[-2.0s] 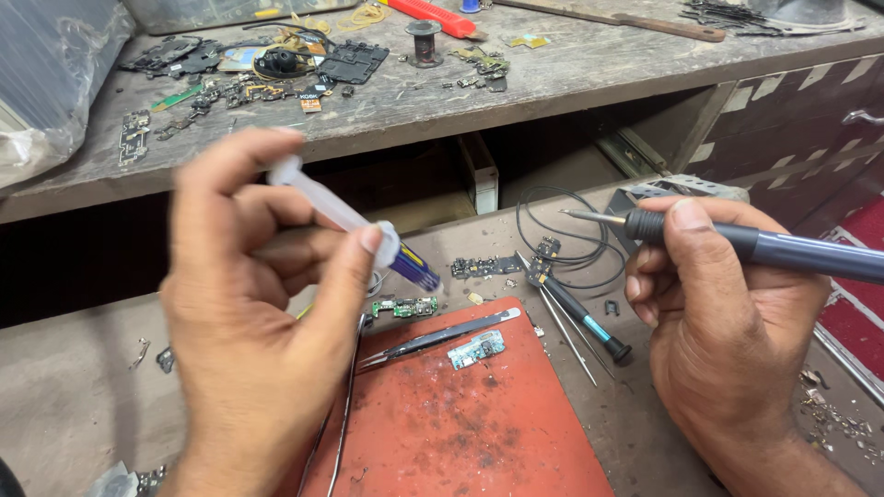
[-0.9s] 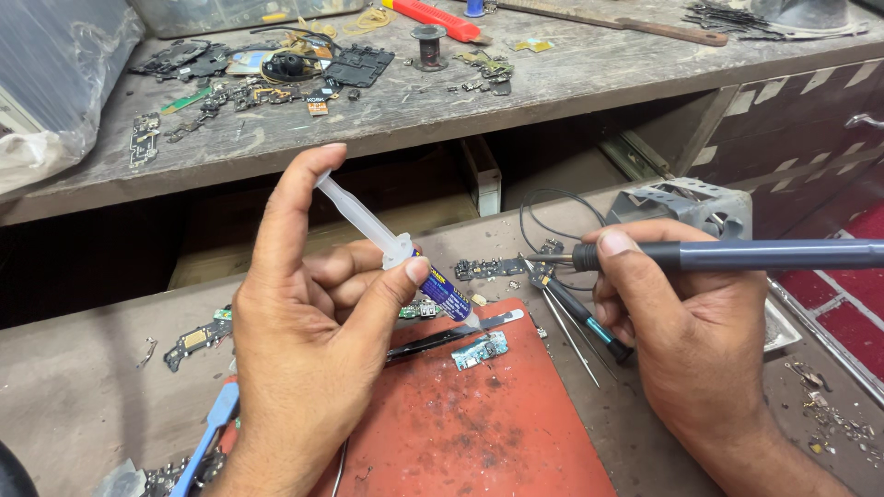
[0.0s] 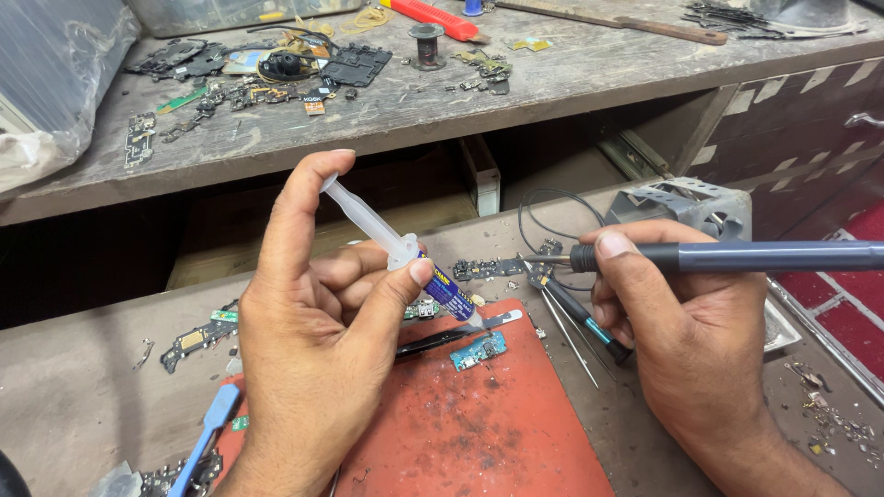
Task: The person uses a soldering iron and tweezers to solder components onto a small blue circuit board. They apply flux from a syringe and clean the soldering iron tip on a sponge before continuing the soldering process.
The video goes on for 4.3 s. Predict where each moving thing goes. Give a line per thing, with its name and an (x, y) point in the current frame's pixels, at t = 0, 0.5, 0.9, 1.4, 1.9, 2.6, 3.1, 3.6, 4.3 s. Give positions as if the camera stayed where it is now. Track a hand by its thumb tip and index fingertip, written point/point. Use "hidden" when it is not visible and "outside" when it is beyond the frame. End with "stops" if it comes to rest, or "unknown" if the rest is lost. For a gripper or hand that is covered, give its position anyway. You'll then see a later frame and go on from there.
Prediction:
blue-grey soldering iron: (718, 257) (720, 256) (720, 256) (720, 257) (719, 257) (719, 256) (721, 256) (727, 269) (732, 273)
left hand: (416, 267)/(340, 151) (412, 271)/(338, 151) (414, 271)/(340, 147) (412, 270)/(335, 146) (415, 269)/(340, 151) (413, 268)/(333, 148) (415, 271)/(339, 154) (406, 272)/(334, 156) (418, 274)/(347, 171)
right hand: (612, 244)/(589, 248) (613, 245)/(589, 247) (613, 244)/(589, 245) (614, 245)/(589, 247) (612, 246)/(588, 246) (613, 245)/(589, 245) (612, 246)/(588, 246) (588, 258)/(571, 262) (598, 265)/(584, 271)

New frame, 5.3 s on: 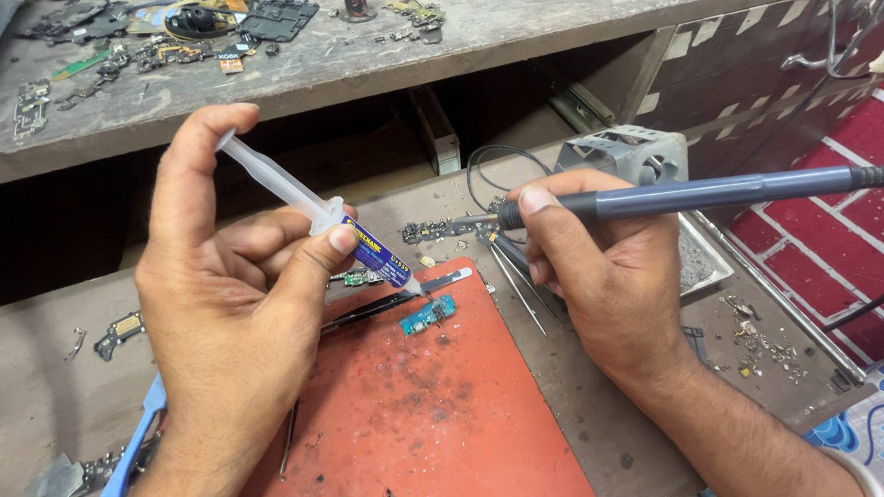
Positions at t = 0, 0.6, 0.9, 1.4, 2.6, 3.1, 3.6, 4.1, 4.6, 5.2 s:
flux syringe with blue label: (326, 217) (309, 197) (279, 188) (340, 235) (399, 238) stops
blue-grey soldering iron: (666, 199) (671, 198) (678, 196) (696, 195) (694, 196) (708, 205) (664, 208) (646, 212) (624, 207) (615, 210)
black tweezers with silver end: (395, 298) (395, 298) (395, 298) (395, 298) (402, 261) (360, 239) (373, 255) (378, 261) (378, 262) (388, 265)
left hand: (341, 228)/(244, 102) (325, 209)/(197, 105) (313, 205)/(162, 124) (353, 243)/(296, 254) (377, 287)/(382, 237) (383, 265)/(375, 247) (399, 280)/(394, 284) (406, 288)/(400, 281) stops
right hand: (532, 200)/(516, 209) (538, 200)/(522, 208) (542, 194)/(522, 204) (560, 184)/(538, 191) (563, 189)/(538, 193) (568, 187)/(555, 175) (515, 240)/(509, 238) (502, 268)/(501, 273) (494, 261)/(504, 275) (484, 264)/(500, 285)

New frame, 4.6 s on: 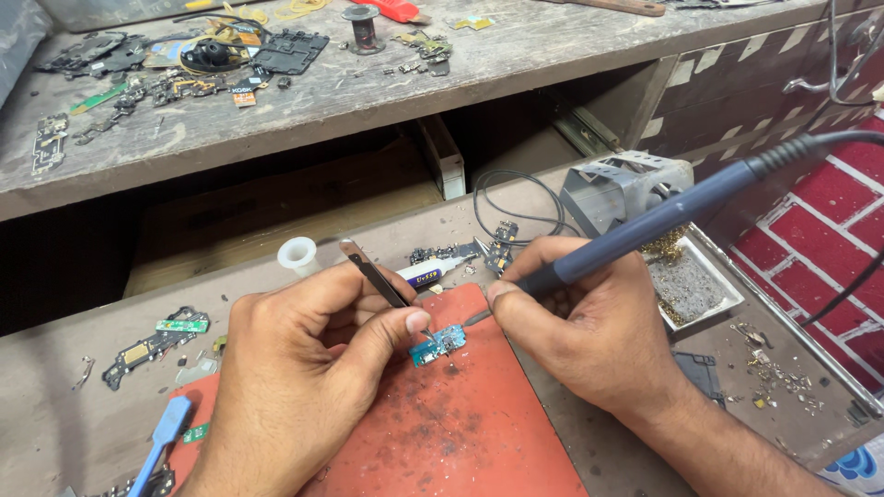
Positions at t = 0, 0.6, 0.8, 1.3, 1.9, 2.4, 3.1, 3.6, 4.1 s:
blue-grey soldering iron: (628, 237) (621, 240) (618, 245) (651, 249) (699, 257) outside (830, 247) (854, 268) outside
black tweezers with silver end: (385, 289) (395, 292) (394, 293) (395, 293) (377, 275) (522, 222) (612, 158) (632, 161) (654, 153)
left hand: (413, 317)/(409, 305) (419, 320)/(414, 308) (418, 320)/(414, 308) (416, 320)/(411, 312) (403, 307)/(398, 297) (528, 250)/(526, 227) (629, 175)/(622, 155) (650, 181)/(641, 158) (676, 174)/(663, 153)
right hand: (501, 290)/(511, 303) (491, 293)/(508, 313) (490, 294)/(504, 313) (504, 282)/(510, 289) (553, 257)/(542, 239) (775, 260)/(755, 238) (695, 230)/(697, 215) (719, 237)/(722, 216) (742, 237)/(737, 217)

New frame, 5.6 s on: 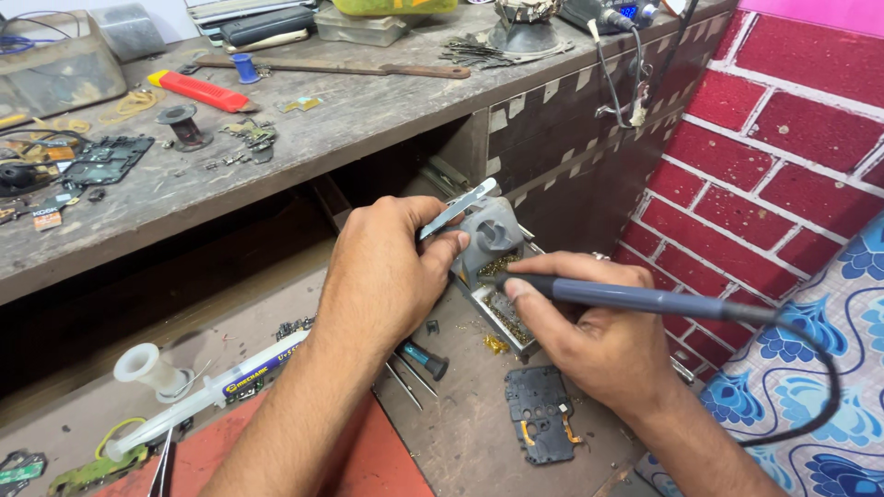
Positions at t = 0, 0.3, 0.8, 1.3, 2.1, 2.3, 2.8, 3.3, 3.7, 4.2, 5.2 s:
blue-grey soldering iron: (619, 297) (620, 297) (627, 289) (627, 292) (627, 295) (627, 290) (632, 290) (709, 258) (652, 270) (543, 336) (440, 353)
black tweezers with silver end: (432, 226) (433, 225) (430, 225) (431, 228) (432, 226) (429, 226) (433, 226) (438, 228) (298, 234) (219, 328) (204, 366)
left hand: (463, 236)/(453, 220) (462, 236)/(453, 219) (461, 238)/(452, 220) (460, 237)/(453, 220) (461, 239)/(451, 221) (460, 238)/(452, 219) (460, 238)/(452, 220) (458, 233)/(457, 207) (309, 257)/(342, 253) (247, 352)/(245, 334) (236, 387)/(225, 366)
right hand: (517, 283)/(518, 264) (520, 279)/(522, 262) (525, 276)/(527, 260) (521, 280)/(521, 260) (523, 278)/(522, 263) (528, 277)/(527, 261) (528, 276)/(528, 261) (625, 243)/(606, 253) (603, 256)/(576, 272) (422, 354)/(413, 338) (326, 398)/(331, 397)

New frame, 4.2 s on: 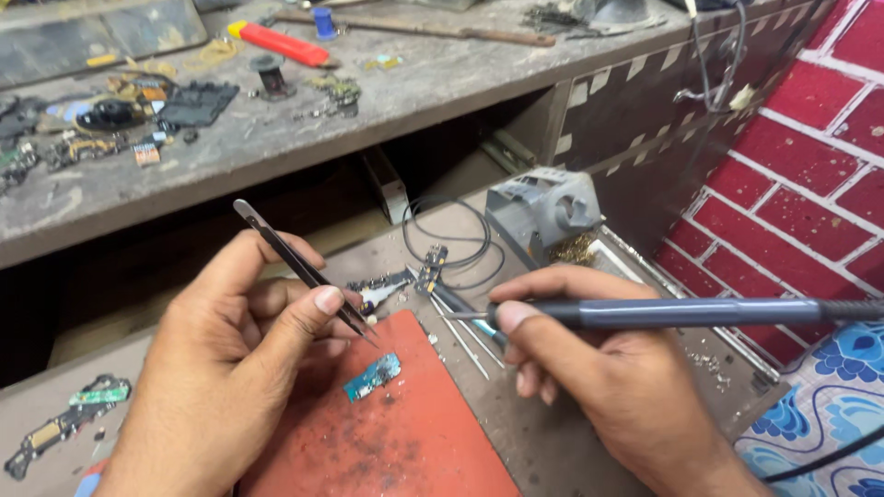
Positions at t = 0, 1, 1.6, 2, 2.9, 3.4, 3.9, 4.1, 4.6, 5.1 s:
blue-grey soldering iron: (660, 312) (537, 320) (538, 332) (533, 336) stops
black tweezers with silver end: (304, 271) (286, 309) (284, 318) stops
left hand: (331, 299)/(328, 280) (316, 333)/(305, 312) (315, 343)/(304, 322) stops
right hand: (516, 319)/(502, 302) (410, 355)/(412, 355) (415, 366)/(418, 369) (409, 370)/(409, 370) stops

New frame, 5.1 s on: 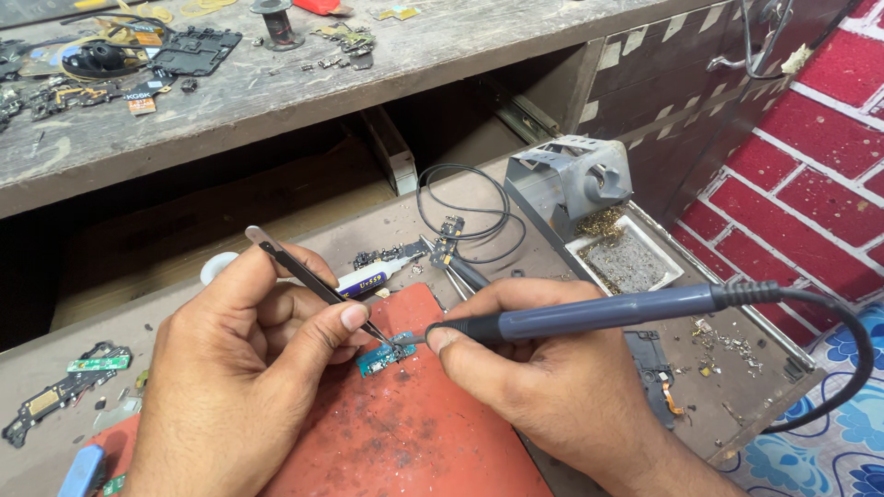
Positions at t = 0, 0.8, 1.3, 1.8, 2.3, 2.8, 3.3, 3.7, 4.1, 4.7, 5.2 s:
blue-grey soldering iron: (580, 315) (588, 314) (583, 321) (583, 319) (588, 316) (622, 316) (637, 319) (629, 320) (624, 324) (624, 323) (608, 310)
black tweezers with silver end: (318, 284) (319, 287) (319, 287) (318, 287) (320, 289) (309, 275) (342, 346) (347, 354) (362, 350) (360, 349) (289, 252)
small blue circuit board: (387, 353) (387, 353) (387, 353) (387, 353) (387, 353) (387, 353) (390, 353) (393, 343) (395, 341) (398, 332) (398, 330)
left hand: (349, 310)/(338, 286) (352, 310)/(339, 287) (351, 311)/(338, 290) (351, 312)/(340, 288) (351, 312)/(340, 288) (316, 306)/(323, 287) (363, 371)/(364, 336) (369, 355)/(361, 313) (396, 361)/(379, 315) (395, 366)/(382, 299) (314, 276)/(318, 256)
right hand: (447, 340)/(445, 339) (453, 340)/(455, 342) (449, 344)/(449, 344) (446, 341)/(448, 342) (453, 337)/(454, 340) (475, 311)/(473, 305) (481, 299)/(478, 269) (484, 300)/(479, 279) (479, 307)/(472, 284) (478, 307)/(473, 285) (477, 313)/(467, 291)

